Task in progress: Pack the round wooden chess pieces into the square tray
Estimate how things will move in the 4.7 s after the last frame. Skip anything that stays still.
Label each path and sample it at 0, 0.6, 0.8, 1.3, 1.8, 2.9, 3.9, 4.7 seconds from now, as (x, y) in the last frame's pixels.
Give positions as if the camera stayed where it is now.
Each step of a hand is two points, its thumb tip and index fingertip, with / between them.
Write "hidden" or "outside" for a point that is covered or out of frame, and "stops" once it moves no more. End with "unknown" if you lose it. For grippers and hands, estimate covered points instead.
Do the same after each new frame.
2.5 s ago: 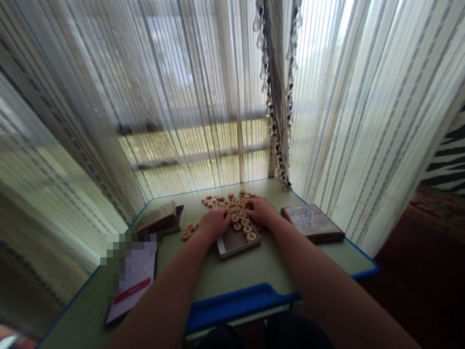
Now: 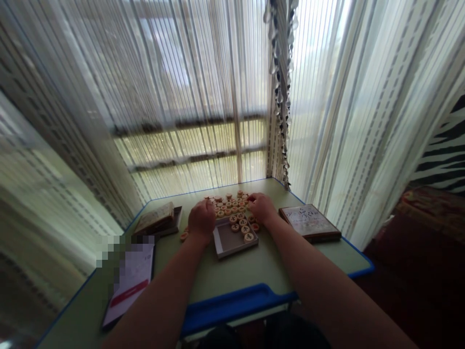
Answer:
left hand: (208, 201)/(211, 208) (217, 201)/(218, 213) (222, 204)/(221, 214) (222, 205)/(220, 214) (224, 220)/(222, 222) stops
right hand: (251, 203)/(247, 202) (255, 201)/(253, 198) (248, 207)/(246, 204) (242, 213)/(242, 210) (243, 213)/(243, 208) (235, 226)/(231, 222) stops

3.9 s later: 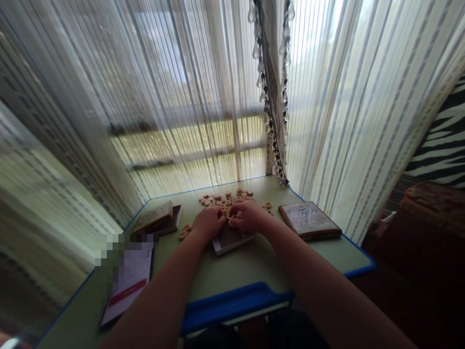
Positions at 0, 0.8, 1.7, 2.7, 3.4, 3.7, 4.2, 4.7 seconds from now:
round wooden chess piece: hidden hidden hidden (219, 213) (228, 218) (231, 223) stops
left hand: (223, 216)/(221, 219) (225, 217)/(223, 219) (221, 217)/(223, 218) (220, 216)/(221, 218) (230, 218)/(229, 213) stops
right hand: (234, 220)/(230, 217) (234, 223)/(231, 220) (233, 226)/(232, 218) (248, 206)/(247, 204) stops

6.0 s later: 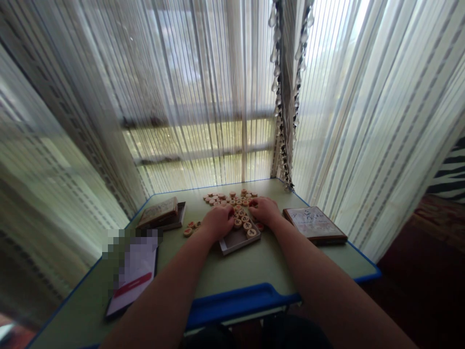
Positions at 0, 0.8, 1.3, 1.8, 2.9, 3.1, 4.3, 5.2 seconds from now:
round wooden chess piece: hidden hidden (235, 217) (235, 222) (240, 232) (240, 232) (235, 230) (233, 232)
left hand: (232, 217)/(233, 216) (230, 216)/(233, 215) (232, 218)/(233, 214) (233, 219)/(233, 215) (230, 217)/(233, 215) (228, 217)/(232, 210) (221, 213)/(227, 211) (222, 211)/(228, 211)
right hand: (251, 208)/(250, 206) (250, 207)/(250, 205) (249, 208)/(248, 206) (248, 209)/(248, 206) (248, 209)/(248, 206) (249, 209)/(248, 206) (236, 234)/(231, 229) (232, 235)/(226, 236)

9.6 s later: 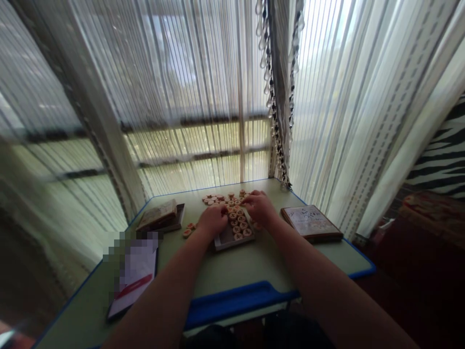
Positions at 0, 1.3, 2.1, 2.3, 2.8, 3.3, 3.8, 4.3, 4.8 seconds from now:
left hand: (224, 216)/(227, 213) (235, 216)/(228, 216) (230, 214)/(230, 215) (229, 215)/(229, 215) (224, 217)/(227, 215) (225, 216)/(228, 214) (231, 220)/(231, 217) (229, 219)/(230, 218) (228, 218)/(229, 218)
right hand: (246, 204)/(241, 203) (264, 202)/(260, 202) (261, 206)/(264, 205) (257, 206)/(261, 206) (260, 207)/(259, 206) (257, 207)/(256, 207) (252, 206)/(250, 205) (255, 204)/(250, 202) (254, 206)/(249, 201)

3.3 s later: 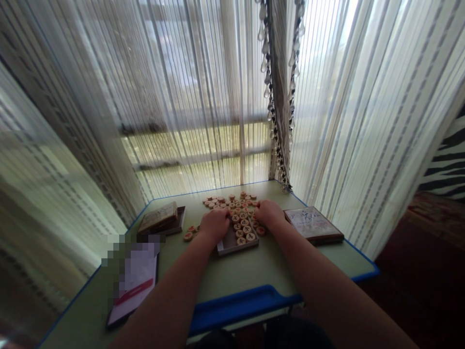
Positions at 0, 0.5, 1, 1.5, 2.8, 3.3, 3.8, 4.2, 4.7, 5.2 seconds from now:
right hand: (258, 209)/(257, 210) (253, 209)/(252, 208) (257, 206)/(252, 205) (256, 208)/(250, 203) (246, 202)/(246, 193) (241, 207)/(245, 199) (242, 203)/(244, 197) (242, 204)/(239, 196) (244, 200)/(240, 202) (245, 196)/(244, 202)

